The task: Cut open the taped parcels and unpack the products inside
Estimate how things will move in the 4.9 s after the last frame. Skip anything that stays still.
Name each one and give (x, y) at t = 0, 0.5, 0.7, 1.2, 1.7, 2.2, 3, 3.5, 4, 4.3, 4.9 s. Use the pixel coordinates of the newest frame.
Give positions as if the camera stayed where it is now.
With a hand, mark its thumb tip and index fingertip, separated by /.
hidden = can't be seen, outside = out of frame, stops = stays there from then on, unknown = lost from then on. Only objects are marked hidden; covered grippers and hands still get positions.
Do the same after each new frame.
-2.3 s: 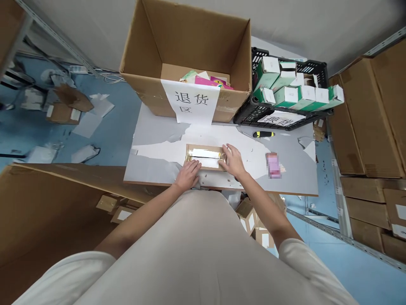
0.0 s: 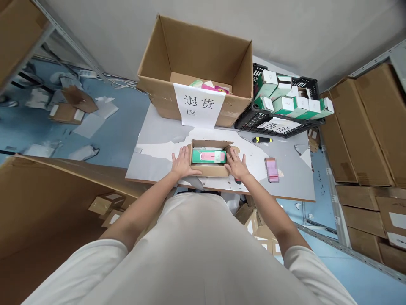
small cardboard parcel with white packing paper: (210, 158) (207, 158) (206, 157) (200, 150) (203, 132) stops
green and white product box: (209, 156) (210, 154) (211, 155) (208, 146) (216, 163) (213, 167) (213, 168) (212, 167) stops
left hand: (201, 172)/(189, 147) (201, 174)/(200, 169) (201, 173)/(198, 168) (199, 165)/(196, 163) (195, 145)/(198, 142) (209, 177)/(209, 157) (208, 178)/(209, 160) (209, 177)/(209, 157) (211, 179)/(209, 157) (211, 179)/(209, 154) (211, 177)/(212, 159)
right hand: (226, 164)/(226, 154) (201, 161)/(196, 157) (199, 159)/(194, 154) (213, 154)/(209, 142) (218, 173)/(221, 162) (212, 178)/(215, 162) (230, 170)/(222, 162) (216, 179)/(213, 175) (218, 178)/(212, 174) (221, 170)/(214, 161) (213, 171)/(207, 167)

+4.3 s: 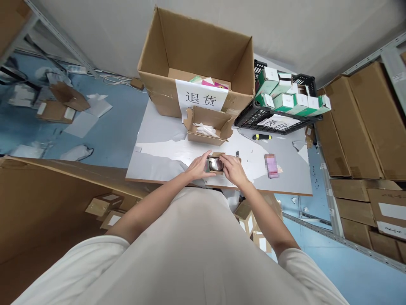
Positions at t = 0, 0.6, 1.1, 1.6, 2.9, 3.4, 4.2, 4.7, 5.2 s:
green and white product box: (215, 164) (213, 165) (214, 168) (222, 170) (222, 170) (222, 170) (222, 170) (218, 167) (215, 168)
cream thermos bottle: (214, 164) (212, 164) (219, 161) (232, 133) (230, 138) (229, 142) (233, 140) (230, 157) (214, 163)
left hand: (215, 176)/(212, 151) (215, 174)/(216, 157) (214, 173)/(215, 155) (222, 166)/(214, 142) (213, 159)/(220, 152) (206, 155)/(218, 155) (200, 153)/(218, 155) (219, 178)/(213, 150) (216, 175)/(211, 151)
right hand: (224, 167)/(218, 159) (217, 168)/(210, 164) (227, 167)/(216, 153) (254, 112)/(248, 96) (245, 119)/(244, 106) (251, 120)/(243, 108) (260, 125)/(256, 115) (238, 163)/(245, 153) (216, 170)/(216, 165)

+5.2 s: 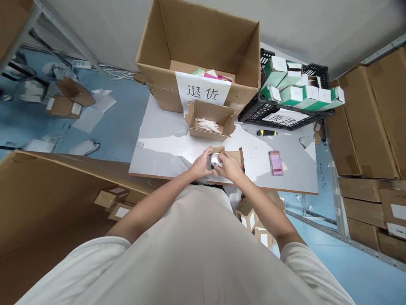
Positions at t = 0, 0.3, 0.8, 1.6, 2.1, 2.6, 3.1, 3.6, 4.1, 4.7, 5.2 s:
small cardboard parcel with white packing paper: (211, 122) (211, 122) (211, 122) (211, 122) (211, 122) (211, 122) (211, 122) (219, 122) (221, 119) (222, 120) (219, 125)
green and white product box: (216, 165) (216, 164) (219, 165) (217, 162) (215, 163) (215, 160) (217, 158) (364, 73) (329, 80) (324, 90) (330, 86)
left hand: (217, 172)/(213, 148) (216, 172)/(214, 149) (217, 173)/(217, 152) (216, 170)/(216, 155) (216, 172)/(214, 152) (214, 171)/(211, 147) (203, 144)/(206, 127) (204, 137)/(212, 135) (210, 137)/(218, 134) (215, 138)/(219, 134) (204, 143)/(201, 131)
right hand: (217, 167)/(217, 162) (217, 167)/(216, 163) (244, 169)/(248, 160) (217, 172)/(214, 158) (214, 174)/(210, 160) (213, 172)/(210, 155) (218, 163)/(217, 147) (393, 65)/outside (332, 72)/(354, 64) (321, 92)/(335, 77) (231, 144)/(234, 130)

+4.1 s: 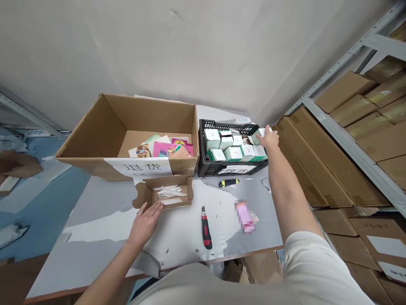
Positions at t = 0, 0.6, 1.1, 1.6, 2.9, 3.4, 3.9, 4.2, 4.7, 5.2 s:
small cardboard parcel with white packing paper: (165, 192) (165, 194) (167, 196) (162, 236) hidden hidden hidden hidden hidden hidden
green and white product box: (260, 136) (257, 146) (261, 143) (261, 143) (261, 143) hidden hidden hidden hidden hidden
left hand: (152, 217)/(165, 207) (158, 218)/(166, 209) (149, 223)/(148, 206) (136, 266)/(139, 243) (183, 289)/(193, 260) (95, 301)/(91, 279) outside outside outside outside
right hand: (256, 135)/(269, 128) (252, 152)/(258, 140) (183, 215)/(186, 196) (169, 266)/(187, 238) outside (159, 236)/(154, 228) outside outside outside outside

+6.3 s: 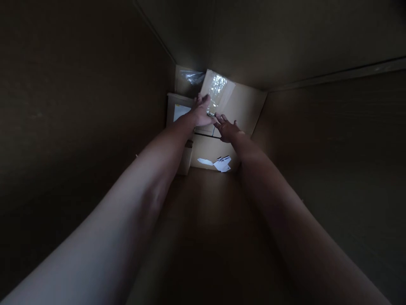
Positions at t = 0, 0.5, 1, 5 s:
taped cardboard parcel with white label: (216, 92) (219, 96) (206, 125) hidden
right hand: (212, 137)/(210, 120) (217, 118)/(226, 105) unknown

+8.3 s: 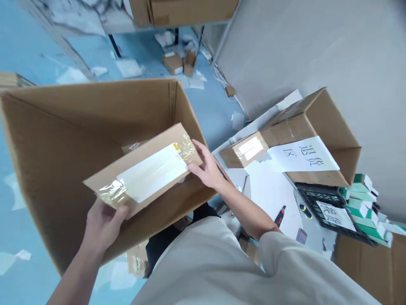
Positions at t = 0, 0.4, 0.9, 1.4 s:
taped cardboard parcel with white label: (146, 172) (275, 183) (247, 164) (248, 164)
right hand: (188, 166)/(189, 140) (316, 188)/(301, 172) (273, 165)/(266, 158) (268, 163)/(268, 158)

